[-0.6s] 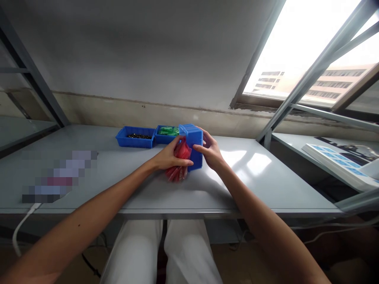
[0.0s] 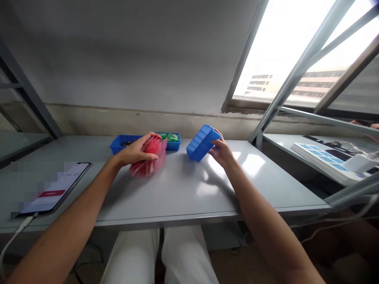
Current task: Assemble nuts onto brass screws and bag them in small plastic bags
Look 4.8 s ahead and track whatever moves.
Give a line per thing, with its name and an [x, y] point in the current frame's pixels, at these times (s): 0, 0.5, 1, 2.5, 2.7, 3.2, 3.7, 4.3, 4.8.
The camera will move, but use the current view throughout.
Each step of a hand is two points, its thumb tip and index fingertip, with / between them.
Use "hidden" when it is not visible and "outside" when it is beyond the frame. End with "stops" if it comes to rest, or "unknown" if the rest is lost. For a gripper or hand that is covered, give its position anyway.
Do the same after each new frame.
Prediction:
bunch of pink plastic bags: [149, 157] [163, 170] [145, 172] [164, 167] [167, 167] stops
left hand: [160, 157]/[162, 141] [173, 174]/[180, 152] unknown
right hand: [212, 143]/[211, 129] [218, 141]/[223, 135] [153, 185]/[145, 170] [176, 167]/[164, 167] [179, 189]/[171, 187] [173, 183]/[170, 165] [187, 162]/[188, 158] [184, 164]/[178, 151] [199, 156]/[195, 157]

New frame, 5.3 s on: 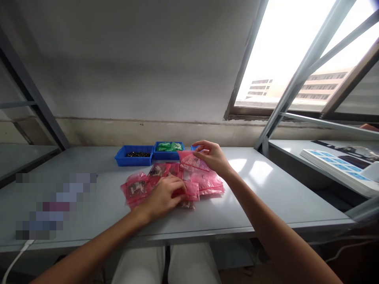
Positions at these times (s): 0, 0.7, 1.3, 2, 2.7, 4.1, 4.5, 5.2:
bunch of pink plastic bags: [175, 182] [173, 185] [174, 185] [176, 195] stops
bunch of green plastic bags: [169, 147] [169, 147] [169, 147] [167, 147] [172, 166] [181, 181] [165, 178] [165, 178]
left hand: [187, 194]/[186, 197] [142, 149]/[143, 147] [160, 195]/[164, 183] [185, 199]/[186, 174] [168, 176]/[164, 162] [172, 187]/[177, 174] [146, 180]/[147, 166] [188, 205]/[192, 181]
right hand: [193, 153]/[193, 148] [191, 167]/[188, 162] [197, 161]/[194, 157] [171, 139]/[171, 138] [172, 154]/[171, 151] [176, 152]/[172, 148] [173, 185]/[172, 168] [189, 171]/[178, 167]

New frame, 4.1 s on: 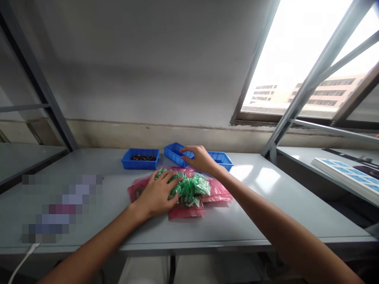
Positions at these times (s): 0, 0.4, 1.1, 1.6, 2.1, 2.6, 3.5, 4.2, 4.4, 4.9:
blue plastic bin: [179, 154] [181, 154] [181, 154] [181, 154] [181, 154] [179, 152] [170, 156] stops
blue plastic bin: [141, 159] [141, 159] [141, 159] [141, 159] [141, 159] [141, 159] [147, 159] [146, 160] [145, 160] [135, 149]
bunch of green plastic bags: [187, 187] [172, 183] [172, 183] [178, 189] stops
heap of brass screws: [143, 158] [143, 158] [143, 158] [143, 158] [143, 158] [143, 158] [148, 159] [150, 159] [146, 159] [136, 148]
left hand: [178, 193]/[183, 180] [151, 184]/[153, 170] [195, 213]/[199, 188] [190, 188]/[196, 180] [166, 156]/[163, 148] [171, 156]/[171, 156] [143, 145]/[138, 145] [146, 157]/[139, 152] [143, 167]/[141, 149] [138, 151]/[125, 139]
right hand: [183, 157]/[178, 153] [179, 191]/[178, 173] [195, 177]/[184, 172] [198, 181]/[191, 173] [201, 161]/[200, 154] [200, 164]/[197, 158] [206, 158]/[205, 160] [204, 162]/[203, 166] [203, 162]/[201, 164] [204, 155]/[202, 154]

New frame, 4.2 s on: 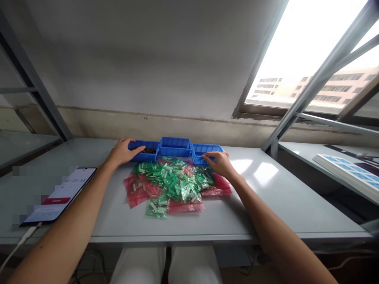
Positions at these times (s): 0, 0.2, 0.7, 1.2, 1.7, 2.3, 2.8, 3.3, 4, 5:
blue plastic bin: [143, 151] [142, 151] [130, 140] [182, 141] [193, 145] [193, 147] [186, 149] [183, 141] [183, 118] [204, 139]
heap of brass screws: [147, 151] [143, 151] [132, 139] [179, 143] [185, 151] [182, 159] [174, 169] [175, 169] [179, 170] [180, 171]
left hand: [143, 148]/[136, 143] [140, 159]/[138, 140] [134, 142]/[121, 129] [184, 151]/[166, 135] [190, 163]/[175, 139] [184, 178]/[168, 153] [183, 179]/[170, 157] [182, 179]/[171, 160] [185, 176]/[178, 160] [179, 173]/[175, 164]
right hand: [203, 156]/[202, 159] [202, 155]/[201, 157] [204, 148]/[202, 147] [192, 137]/[201, 123] [194, 144]/[208, 125] [184, 151]/[203, 121] [178, 157]/[190, 122] [179, 155]/[188, 117] [187, 135]/[189, 94] [219, 129]/[209, 127]

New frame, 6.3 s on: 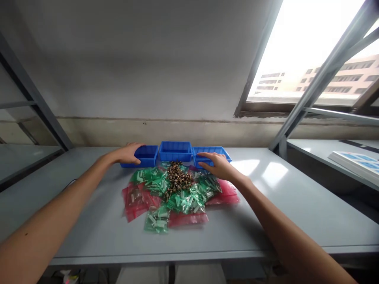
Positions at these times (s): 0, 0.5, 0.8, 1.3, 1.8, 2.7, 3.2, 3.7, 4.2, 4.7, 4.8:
heap of brass screws: [178, 179] [178, 179] [178, 179] [177, 177] [174, 178] [173, 180] [175, 179] [176, 184] [177, 188] stops
small green parts bag: hidden hidden hidden hidden [127, 181] [127, 181] [127, 181] [127, 181] [131, 183] [122, 190] [121, 189]
right hand: [199, 164]/[196, 156] [198, 164]/[196, 158] [197, 163]/[195, 157] [182, 177]/[174, 176] [179, 186]/[173, 185] [177, 173]/[173, 173] [189, 167]/[184, 167] [184, 186]/[179, 172] [210, 185]/[205, 178] [208, 188]/[205, 181] [208, 188]/[204, 180]

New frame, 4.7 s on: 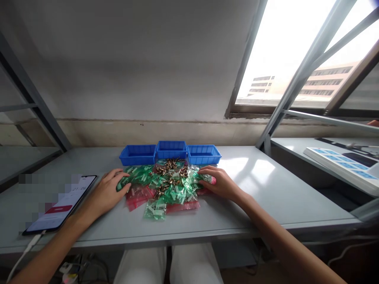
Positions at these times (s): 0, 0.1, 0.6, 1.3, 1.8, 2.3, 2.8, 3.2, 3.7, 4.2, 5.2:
small green parts bag: [203, 177] [203, 177] [189, 157] [182, 156] [175, 159] [173, 160] [177, 160] [172, 157] [172, 158] [176, 148] [174, 149]
small green parts bag: [124, 182] [123, 182] [133, 165] hidden hidden hidden hidden hidden hidden hidden hidden
left hand: [129, 182]/[130, 177] [129, 182]/[128, 177] [141, 165]/[134, 161] [175, 129]/[174, 133] [171, 160]/[169, 150] [170, 158]/[170, 158] [166, 160]/[172, 160] [170, 159]/[168, 159] [168, 157]/[163, 158] [162, 152]/[162, 157] [170, 167]/[170, 168]
right hand: [200, 180]/[197, 175] [200, 180]/[196, 174] [188, 163]/[180, 151] [182, 161]/[178, 146] [173, 168]/[176, 146] [178, 160]/[178, 160] [186, 158]/[180, 157] [179, 157]/[176, 155] [178, 156]/[176, 158] [189, 145]/[182, 148] [192, 175]/[181, 166]

